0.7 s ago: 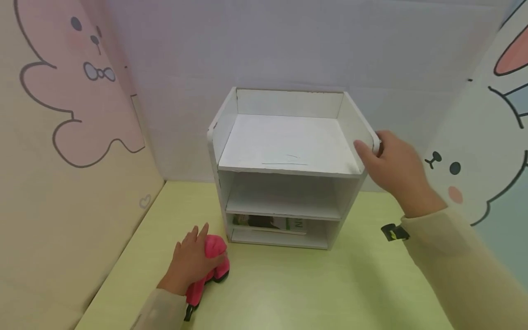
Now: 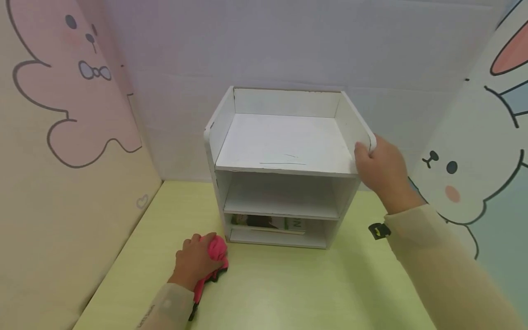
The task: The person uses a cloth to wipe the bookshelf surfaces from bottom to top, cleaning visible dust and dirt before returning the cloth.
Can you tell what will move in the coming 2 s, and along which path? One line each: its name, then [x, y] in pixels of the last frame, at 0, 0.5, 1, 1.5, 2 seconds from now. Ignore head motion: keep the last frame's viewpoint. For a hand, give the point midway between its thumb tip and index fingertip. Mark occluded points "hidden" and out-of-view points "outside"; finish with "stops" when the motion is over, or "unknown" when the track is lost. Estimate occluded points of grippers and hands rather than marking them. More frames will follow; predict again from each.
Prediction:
pink and black cloth: [210, 263] [208, 269] [189, 212] [185, 154] [188, 125]
left hand: [219, 248] [213, 247] [186, 190] [183, 135] [185, 101]

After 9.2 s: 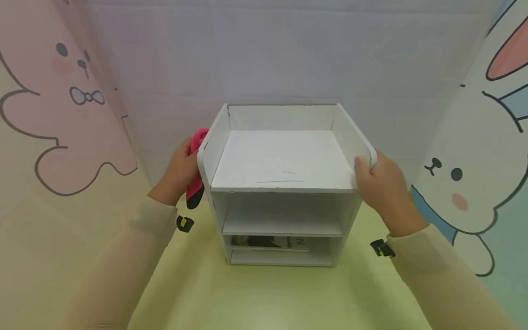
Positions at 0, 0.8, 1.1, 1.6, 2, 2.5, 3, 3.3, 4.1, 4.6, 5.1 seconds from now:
pink and black cloth: [196, 165] [184, 157] [190, 169] [195, 185] [195, 192] [200, 209] [203, 226] [206, 236] [213, 260] [216, 267] [210, 259]
left hand: [206, 144] [184, 136] [192, 151] [195, 168] [197, 173] [203, 189] [207, 203] [210, 212] [219, 232] [221, 235] [215, 231]

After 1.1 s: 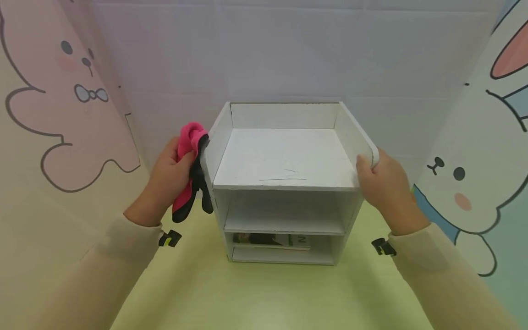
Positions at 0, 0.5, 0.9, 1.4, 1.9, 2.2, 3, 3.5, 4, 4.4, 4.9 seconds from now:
pink and black cloth: [192, 167] [197, 183] [198, 190] [202, 206] [205, 223] [208, 233] [215, 257] [217, 264] [212, 256] [189, 195] hidden
left hand: [194, 149] [198, 165] [199, 171] [205, 186] [209, 201] [212, 210] [220, 229] [223, 233] [217, 228] [193, 178] unknown

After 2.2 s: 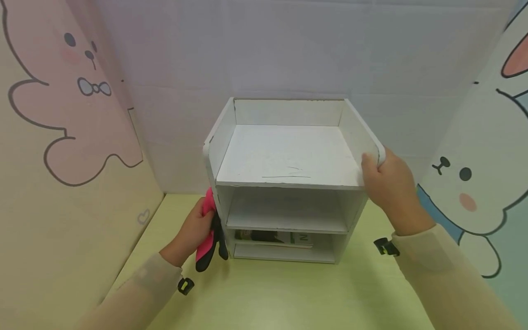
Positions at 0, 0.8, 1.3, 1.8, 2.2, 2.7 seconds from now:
pink and black cloth: [210, 229] [217, 253] [219, 260] [213, 252] [192, 191] hidden
left hand: [214, 206] [222, 225] [225, 229] [219, 224] [195, 174] unknown

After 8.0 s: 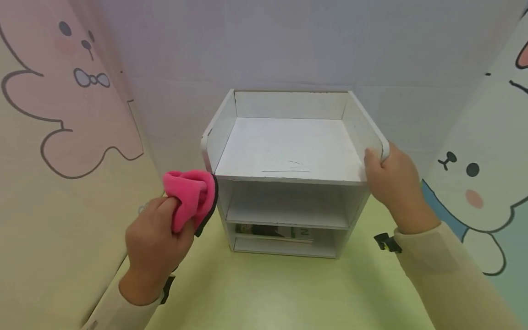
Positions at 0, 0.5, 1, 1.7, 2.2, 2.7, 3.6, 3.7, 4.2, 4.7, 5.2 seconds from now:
pink and black cloth: [192, 197] [219, 197] [224, 202] [228, 222] [228, 227] [230, 238] [234, 254] [233, 254] [234, 261] [227, 253] [222, 221]
left hand: [182, 210] [208, 205] [214, 210] [221, 228] [221, 236] [221, 246] [232, 257] [232, 257] [230, 266] [222, 247] [214, 215]

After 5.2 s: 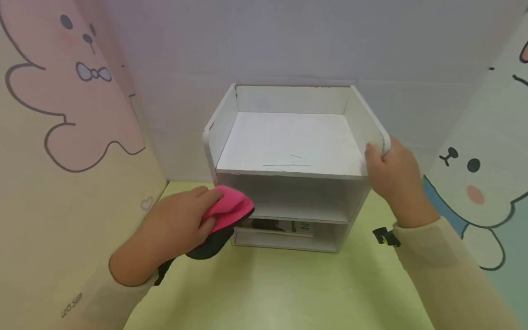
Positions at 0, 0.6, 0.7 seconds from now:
pink and black cloth: [224, 215] [237, 122] hidden
left hand: [216, 209] [220, 120] unknown

